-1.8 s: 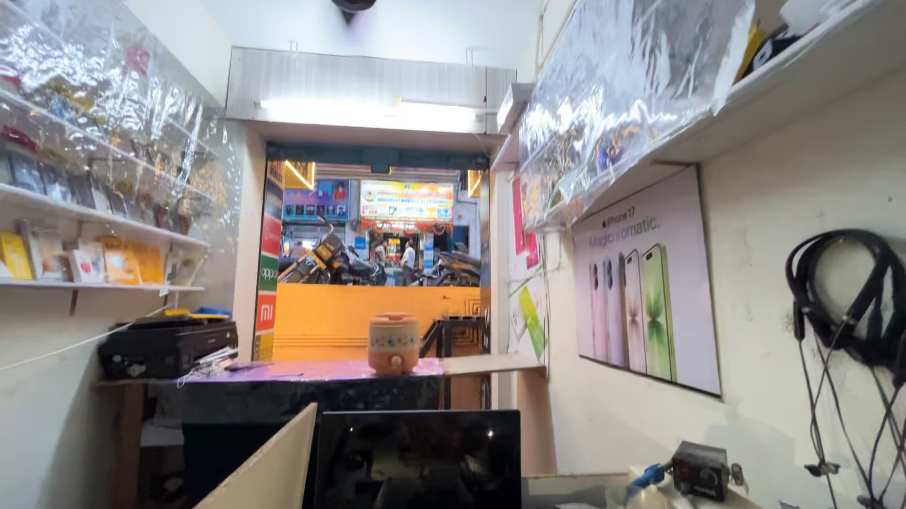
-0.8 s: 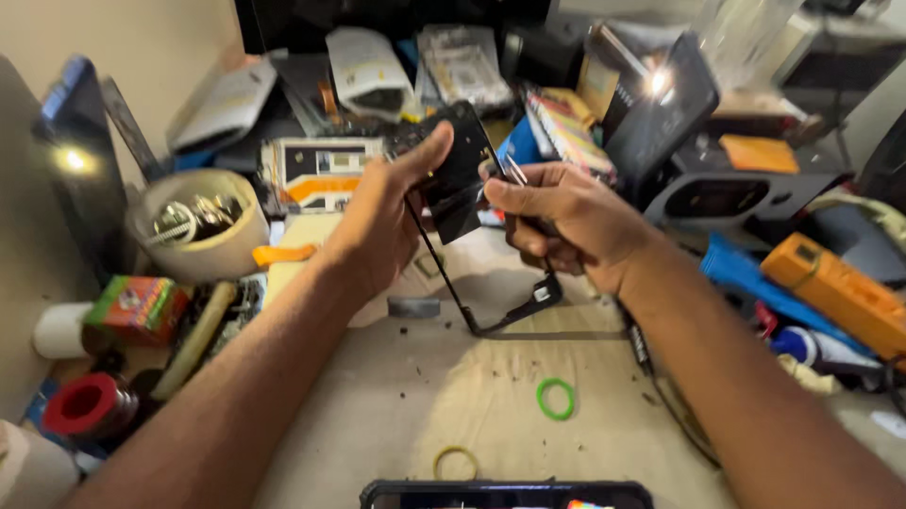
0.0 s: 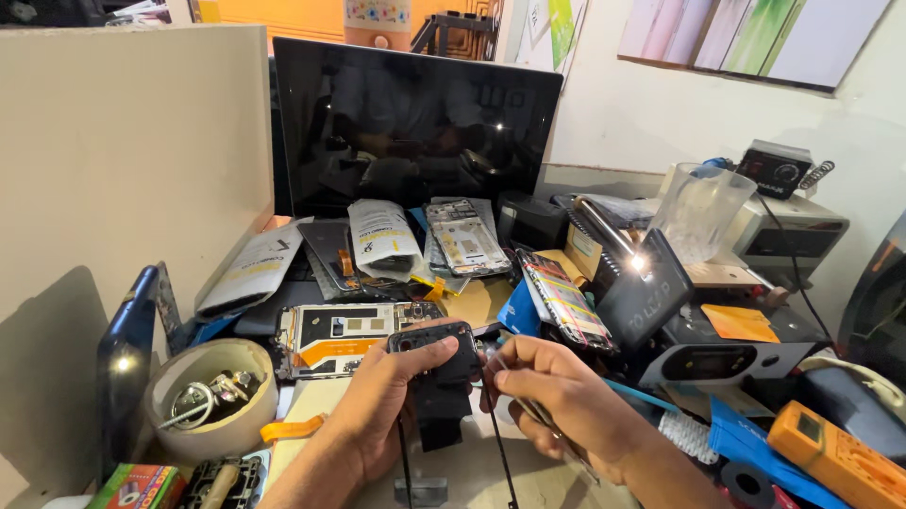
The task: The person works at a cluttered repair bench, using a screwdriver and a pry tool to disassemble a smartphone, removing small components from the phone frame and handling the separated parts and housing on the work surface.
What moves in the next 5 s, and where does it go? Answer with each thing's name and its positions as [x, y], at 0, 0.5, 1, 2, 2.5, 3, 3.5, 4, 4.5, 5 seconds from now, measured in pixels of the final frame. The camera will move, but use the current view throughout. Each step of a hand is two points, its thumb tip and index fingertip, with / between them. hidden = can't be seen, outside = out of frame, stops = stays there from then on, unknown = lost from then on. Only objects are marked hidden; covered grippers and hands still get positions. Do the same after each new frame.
black phone midframe: [450, 431] [460, 426] [464, 425] [462, 431] [460, 438] [456, 437] [447, 443] [443, 448] [452, 448] [459, 447]
metal tweezers: [545, 421] [532, 405] [531, 408] [537, 414] [532, 402] [541, 387] [542, 369] [543, 379] [533, 398] [517, 400]
left hand: [448, 343]/[461, 329] [451, 346]/[456, 334] [453, 353]/[447, 322] [457, 357]/[455, 321] [456, 356]/[461, 327] [459, 359]/[464, 329] [460, 366]/[468, 336] [459, 368]/[466, 342] [461, 366]/[465, 341] [464, 361]/[469, 333]
right hand: [505, 372]/[494, 380] [497, 372]/[492, 371] [494, 377]/[489, 373] [495, 376]/[492, 375] [495, 367]/[485, 356] [503, 381]/[493, 364] [509, 374]/[500, 361] [504, 378]/[489, 361] [490, 384]/[486, 371] [487, 379]/[487, 373]

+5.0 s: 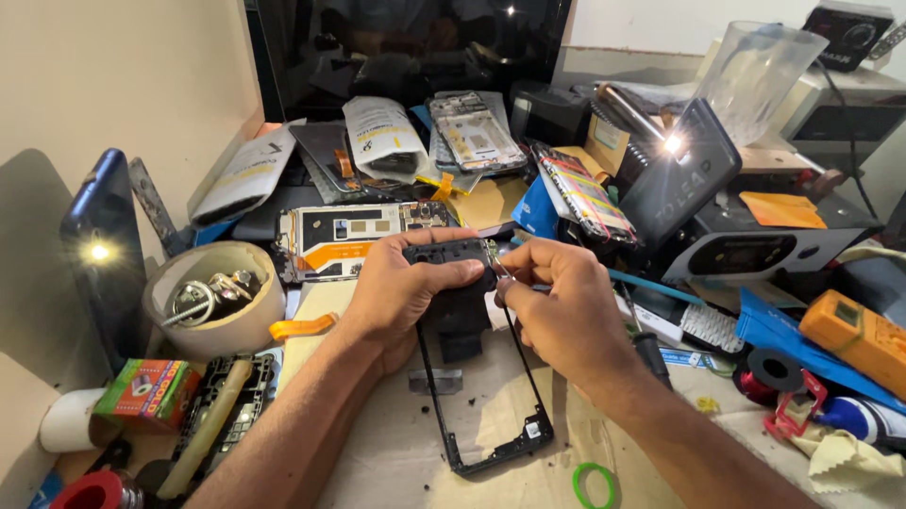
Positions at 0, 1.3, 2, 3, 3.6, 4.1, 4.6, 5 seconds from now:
black phone midframe: [473, 349] [487, 368] [474, 350] [475, 347] [477, 347] [481, 352] stops
metal tweezers: [531, 304] [547, 305] [552, 317] [566, 333] [567, 330] [563, 335] [555, 341] [560, 344]
left hand: [476, 267]/[480, 239] [496, 284]/[502, 254] [485, 279]/[497, 254] [481, 269]/[488, 243] [483, 268]/[491, 243] [488, 277]/[495, 248] stops
right hand: [500, 285]/[500, 279] [505, 257]/[510, 266] [522, 272]/[509, 274] [512, 286]/[513, 287] [515, 284]/[519, 288] [511, 286]/[518, 294] [503, 282]/[514, 291] [512, 268]/[520, 283]

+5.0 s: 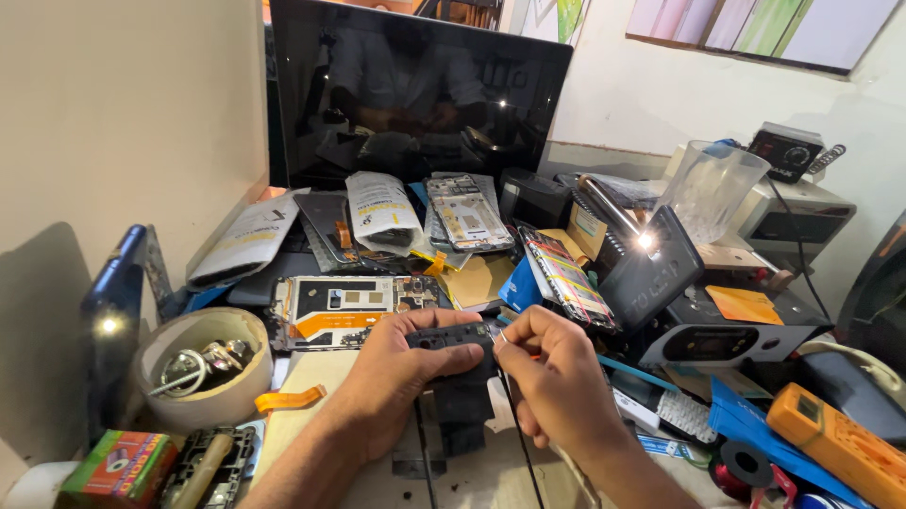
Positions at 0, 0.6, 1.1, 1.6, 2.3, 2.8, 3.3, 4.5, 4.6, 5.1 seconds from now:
black phone midframe: [463, 430] [462, 425] [460, 421] [456, 422] [442, 427] [441, 426] [439, 425] [436, 429] stops
metal tweezers: [542, 421] [550, 386] [548, 372] [554, 365] [550, 366] [549, 360] [549, 363] [545, 358] [544, 353] [550, 359]
left hand: [475, 352]/[481, 323] [473, 346]/[481, 320] [463, 333]/[480, 316] [455, 331]/[473, 316] [456, 332]/[453, 320] [452, 329]/[448, 320] [450, 326]/[444, 318] [446, 317]/[442, 311] [445, 317]/[442, 310] [446, 324]/[439, 317]
right hand: [497, 342]/[504, 356] [514, 352]/[502, 338] [511, 378]/[504, 353] [517, 363]/[498, 346] [514, 377]/[502, 357] [513, 369]/[500, 351] [507, 373]/[499, 360] [503, 365]/[497, 361] [502, 361]/[495, 360] [505, 368]/[498, 368]

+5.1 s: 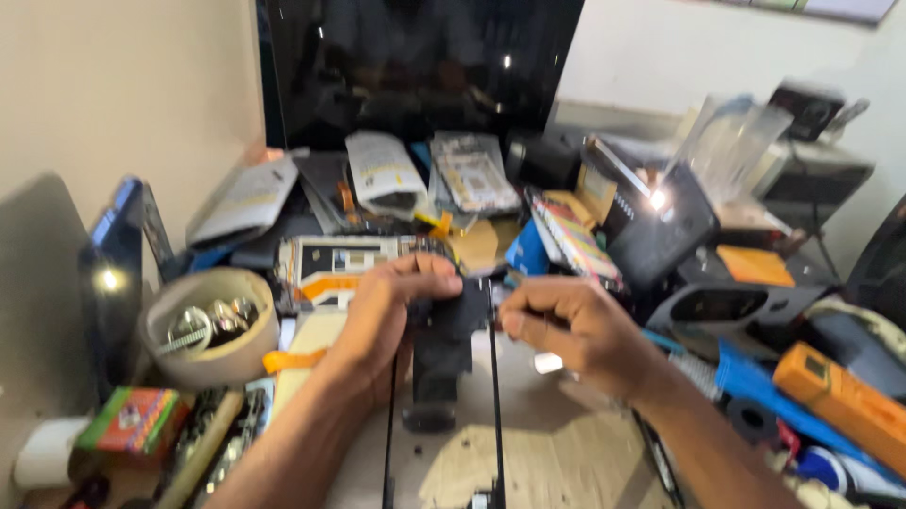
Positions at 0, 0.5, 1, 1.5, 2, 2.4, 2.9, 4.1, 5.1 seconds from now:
black phone midframe: [446, 393] [446, 383] [450, 382] [451, 382] [450, 384] [450, 386] [452, 389] [456, 384] [468, 407]
metal tweezers: [555, 322] [554, 330] [550, 331] [549, 331] [554, 329] [556, 331] [554, 327] [558, 330] [560, 341]
left hand: [452, 287]/[444, 281] [454, 291]/[449, 284] [455, 291]/[451, 283] [457, 291]/[455, 285] [456, 289]/[452, 283] [456, 288]/[453, 280] [456, 282]/[456, 274] [459, 292]/[458, 285] [492, 299]/[478, 300]
right hand: [511, 331]/[503, 332] [510, 339]/[501, 331] [509, 341]/[506, 335] [510, 341]/[509, 332] [510, 339]/[510, 336] [513, 342]/[512, 337] [515, 341]/[513, 332] [516, 342]/[508, 340] [522, 356]/[523, 348]

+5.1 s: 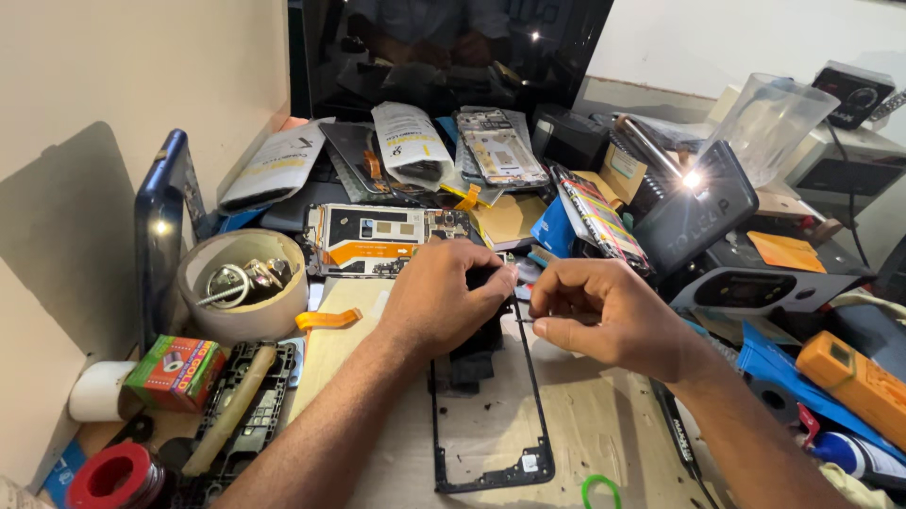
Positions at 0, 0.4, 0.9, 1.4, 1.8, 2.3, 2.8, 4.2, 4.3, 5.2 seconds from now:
black phone midframe: [483, 379] [479, 380] [479, 377] [476, 377] [476, 376] [474, 375] [475, 373] [481, 230] [485, 228] [504, 264]
metal tweezers: [578, 320] [574, 320] [576, 330] [576, 347] [576, 334] [577, 350] [583, 353] [522, 360] [500, 373] [482, 373]
flat razor blade: [453, 383] [453, 383] [453, 383] [453, 383] [453, 383] [453, 383] [453, 383] [453, 382] [443, 390] [431, 394]
left hand: [512, 275]/[497, 276] [512, 283]/[500, 278] [511, 281]/[498, 279] [511, 283]/[499, 280] [509, 281]/[498, 277] [506, 278]/[492, 275] [506, 278]/[493, 275] [383, 183]/[400, 204] [385, 185]/[399, 204] [425, 195]/[421, 203]
right hand: [539, 332]/[541, 325] [545, 332]/[528, 323] [539, 341]/[537, 336] [535, 349]/[535, 359] [531, 345]/[532, 345] [534, 359]/[541, 364] [540, 362]/[536, 365] [490, 399]/[483, 371] [468, 418]/[464, 380] [451, 413]/[457, 387]

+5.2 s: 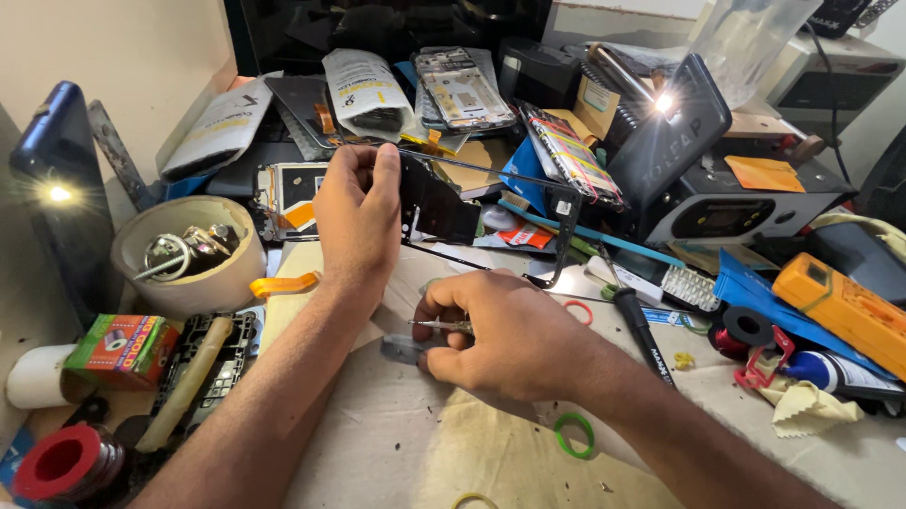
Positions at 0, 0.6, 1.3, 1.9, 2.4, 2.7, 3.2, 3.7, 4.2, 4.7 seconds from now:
black phone midframe: [478, 215] [481, 209] [481, 254] [473, 275] stops
metal tweezers: [460, 327] [478, 317] [543, 295] [581, 239] [514, 207] [492, 166] [492, 174] [486, 184] [492, 195] [489, 195]
flat razor blade: [406, 351] [432, 348] [500, 231] [580, 146] [575, 130] [545, 153] [511, 183] [486, 211] [490, 212] [498, 188]
left hand: [389, 148]/[388, 158] [403, 153]/[397, 164] [425, 172]/[421, 165] [558, 281]/[525, 286] [505, 224]/[506, 176] [479, 198]/[494, 140] [505, 198]/[512, 183] [497, 213]/[502, 189] [509, 215]/[518, 182] [503, 200]/[519, 205]
right hand: [431, 368]/[437, 343] [449, 365]/[463, 348] [516, 253]/[504, 242] [596, 160]/[584, 170] [573, 146]/[589, 140] [545, 164]/[557, 159] [502, 205]/[505, 188] [519, 213]/[500, 236] [517, 207]/[515, 234] [523, 193]/[520, 208]

